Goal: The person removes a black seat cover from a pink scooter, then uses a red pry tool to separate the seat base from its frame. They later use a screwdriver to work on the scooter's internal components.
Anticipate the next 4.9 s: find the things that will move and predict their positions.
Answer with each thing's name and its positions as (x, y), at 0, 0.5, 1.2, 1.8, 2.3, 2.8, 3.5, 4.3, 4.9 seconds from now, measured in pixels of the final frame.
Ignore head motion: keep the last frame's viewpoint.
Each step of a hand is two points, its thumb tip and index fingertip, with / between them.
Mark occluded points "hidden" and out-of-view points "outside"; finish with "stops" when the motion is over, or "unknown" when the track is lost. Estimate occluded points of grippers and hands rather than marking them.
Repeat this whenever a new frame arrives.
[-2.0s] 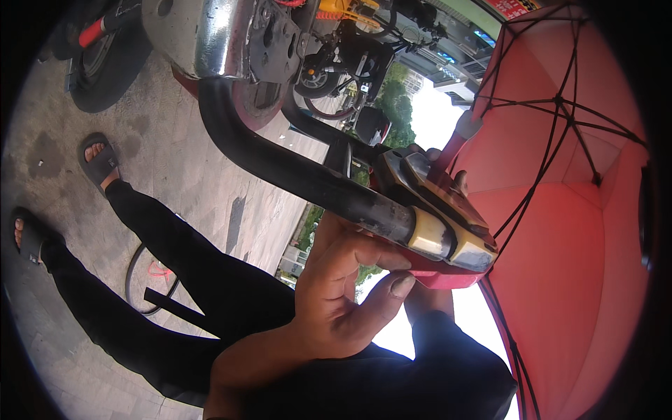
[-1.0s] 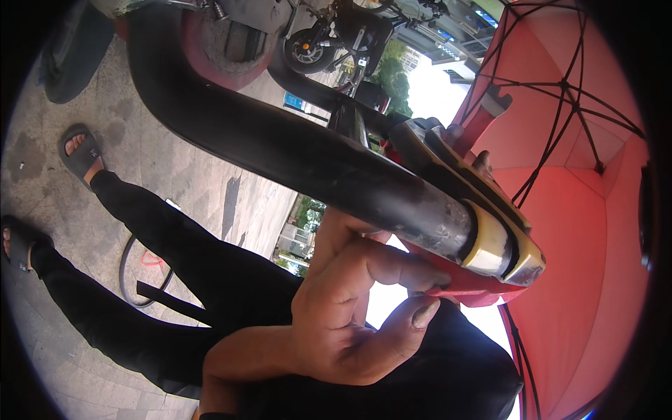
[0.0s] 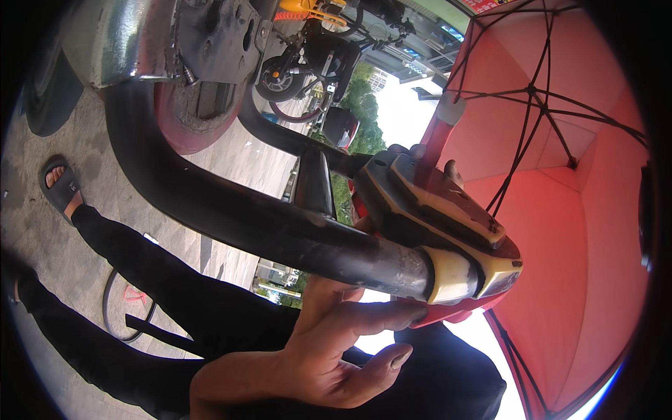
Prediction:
pink and black backrest pad: (443, 231) (442, 237) (435, 242) (430, 238) (438, 241) (446, 250) (423, 254) (425, 264) (444, 261)
red pry tool: (437, 139) (437, 141) (440, 142) (436, 136) (519, 128) (495, 159) (408, 147) (354, 178) (374, 152)
left hand: (400, 350)/(415, 306) (384, 357)/(394, 318) (368, 358)/(385, 321) (397, 343)/(400, 301) (403, 323)/(400, 290) (400, 316)/(396, 286) (397, 310)/(363, 282) (400, 319)/(367, 277) (408, 310)/(395, 276)
right hand: (455, 198)/(419, 181) (454, 199)/(418, 182) (456, 173)/(419, 155) (454, 156)/(412, 152) (497, 128)/(458, 145) (518, 251)/(465, 186) (477, 257)/(385, 190) (441, 251)/(355, 202) (466, 249)/(351, 186)

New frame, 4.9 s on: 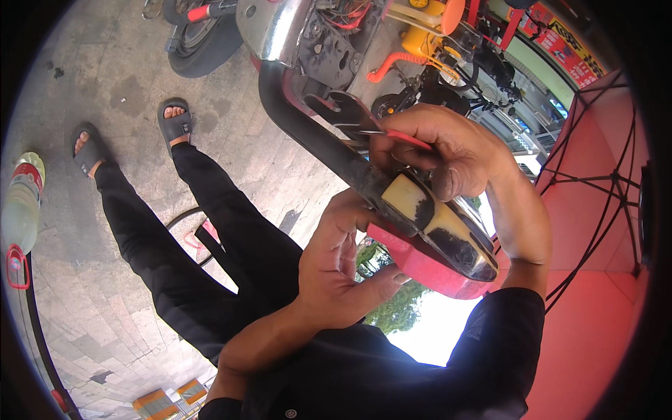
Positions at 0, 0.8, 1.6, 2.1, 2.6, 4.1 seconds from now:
pink and black backrest pad: (436, 233) (426, 238) (456, 244) (444, 242) (424, 227) (420, 266)
red pry tool: (394, 134) (405, 149) (482, 160) (449, 175) (439, 163) (422, 198)
left hand: (400, 278)/(389, 220) (420, 312)/(392, 205) (455, 298)/(416, 222) (452, 304)/(397, 220) (441, 292)/(347, 216) (455, 314)/(311, 203)
right hand: (440, 205)/(387, 167) (448, 236)/(398, 168) (507, 256)/(449, 179) (480, 230)/(419, 162) (441, 197)/(418, 163) (441, 240)/(406, 203)

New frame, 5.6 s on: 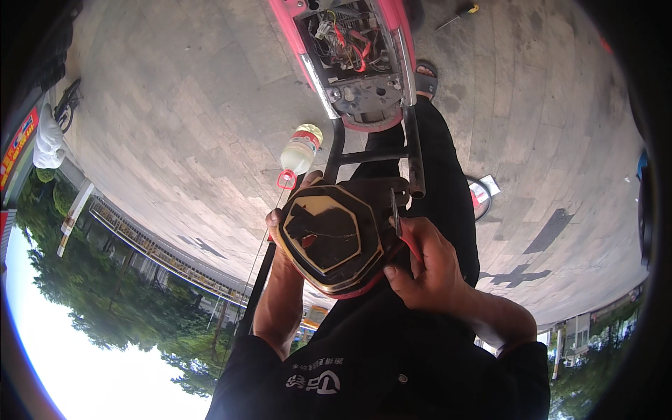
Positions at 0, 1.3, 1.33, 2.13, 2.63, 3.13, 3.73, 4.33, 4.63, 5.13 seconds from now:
pink and black backrest pad: (334, 237) (359, 236) (358, 236) (356, 240) (340, 239) (373, 230) (369, 231) (368, 232) (366, 220) (367, 224)
red pry tool: (405, 233) (449, 207) (449, 205) (447, 213) (426, 222) (348, 177) (348, 180) (358, 164) (364, 166) (353, 143)
left hand: (271, 212)/(320, 181) (293, 232)/(329, 184) (292, 231)/(329, 184) (284, 220)/(331, 186) (268, 214)/(325, 183) (298, 243)/(354, 195) (312, 247)/(362, 182) (319, 252)/(371, 189) (351, 270)/(371, 194) (349, 276)/(384, 191)
right hand: (389, 269)/(396, 225) (435, 234)/(434, 201) (436, 234)/(434, 201) (433, 240)/(430, 215) (404, 254)/(415, 224) (342, 209)/(366, 181) (346, 203)/(369, 182) (354, 191)/(378, 183) (349, 190)/(386, 174) (336, 175)/(390, 172)

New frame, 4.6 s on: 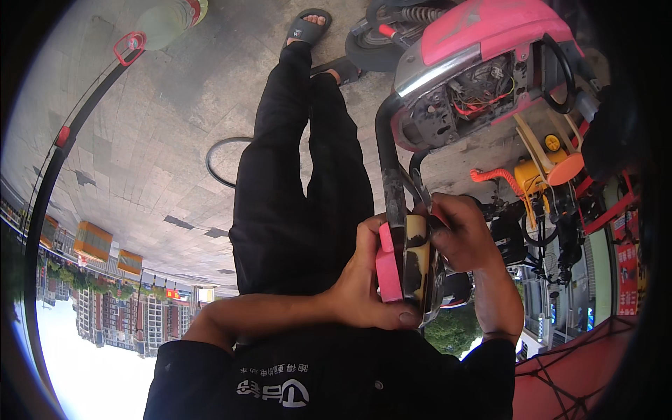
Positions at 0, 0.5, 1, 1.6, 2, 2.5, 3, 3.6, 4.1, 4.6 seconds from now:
pink and black backrest pad: (410, 262) (420, 272) (425, 273) (409, 328) (402, 341) (422, 381) (438, 373) (440, 396) outside outside
red pry tool: (428, 205) (456, 191) (463, 189) (483, 234) (480, 301) (421, 374) (461, 366) (470, 376) (455, 401) (461, 408)
left hand: (413, 321)/(395, 222) (414, 329)/(413, 230) (425, 334)/(410, 228) (398, 371)/(420, 282) outside/(428, 303) (438, 417)/(499, 306) (441, 387)/(513, 343) (418, 403)/(497, 409) (402, 417)/outside outside
right hand: (432, 235)/(426, 219) (449, 223)/(439, 226) (458, 229)/(439, 229) (456, 245)/(451, 232) (461, 337)/(446, 279) (379, 381)/(437, 371) (412, 394)/(495, 332) (407, 398)/(488, 353) (394, 404)/(483, 401) (405, 414)/(488, 401)

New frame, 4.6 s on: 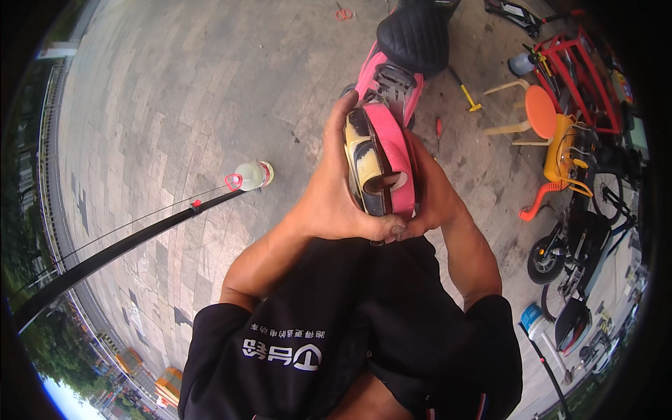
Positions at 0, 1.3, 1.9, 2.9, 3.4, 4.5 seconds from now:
pink and black backrest pad: (380, 166) (325, 168) (342, 172) (377, 169) (360, 167) (354, 176)
red pry tool: (413, 163) (415, 158) (405, 169) (411, 164) (401, 158) (391, 159)
left hand: (401, 233)/(349, 97) (274, 211)/(342, 92) (319, 205)/(328, 101) (386, 230)/(346, 99) (378, 217)/(327, 96) (376, 239)/(317, 110)
right hand: (398, 242)/(388, 123) (390, 200)/(388, 127) (378, 237)/(385, 135) (394, 239)/(385, 129) (387, 232)/(377, 125) (388, 250)/(372, 134)

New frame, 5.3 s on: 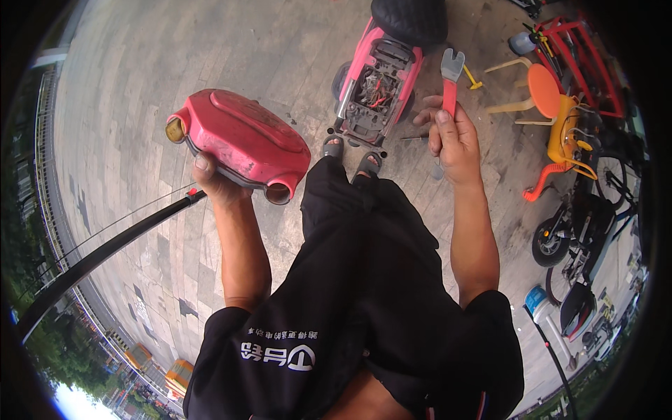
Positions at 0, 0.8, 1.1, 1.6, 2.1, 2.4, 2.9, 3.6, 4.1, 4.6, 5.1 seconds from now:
pink and black backrest pad: (242, 142) (298, 175) (303, 182) (291, 189) (283, 180) (306, 189) (348, 190) (359, 180) stops
red pry tool: (448, 103) (346, 113) (336, 105) (325, 110) (318, 167) (318, 203) (364, 209) (374, 196) (375, 196) (376, 196) hidden
yellow and black screwdriver: (418, 136) (418, 136) (418, 136) (418, 136) (418, 136) (418, 136) (418, 136) (418, 136) (428, 141) (415, 158) (356, 226)
left hand: (200, 162)/(221, 111) (284, 176)/(292, 168) (295, 179)/(292, 171) (285, 182)/(278, 171) (280, 169)/(273, 155) (307, 181)/(295, 165) (308, 146)/(308, 127) (300, 108)/(314, 95) (275, 105)/(280, 88) (314, 120)/(323, 104) (343, 111)/(353, 107)
right hand: (439, 113)/(424, 101) (347, 148)/(348, 146) (350, 143)/(347, 142) (352, 140)/(353, 138) (326, 199)/(340, 183) (303, 221)/(325, 207) (351, 207)/(360, 203) (365, 194)/(365, 198) (414, 136)/(424, 135) (412, 151)/(426, 154) (379, 221)/(403, 240)

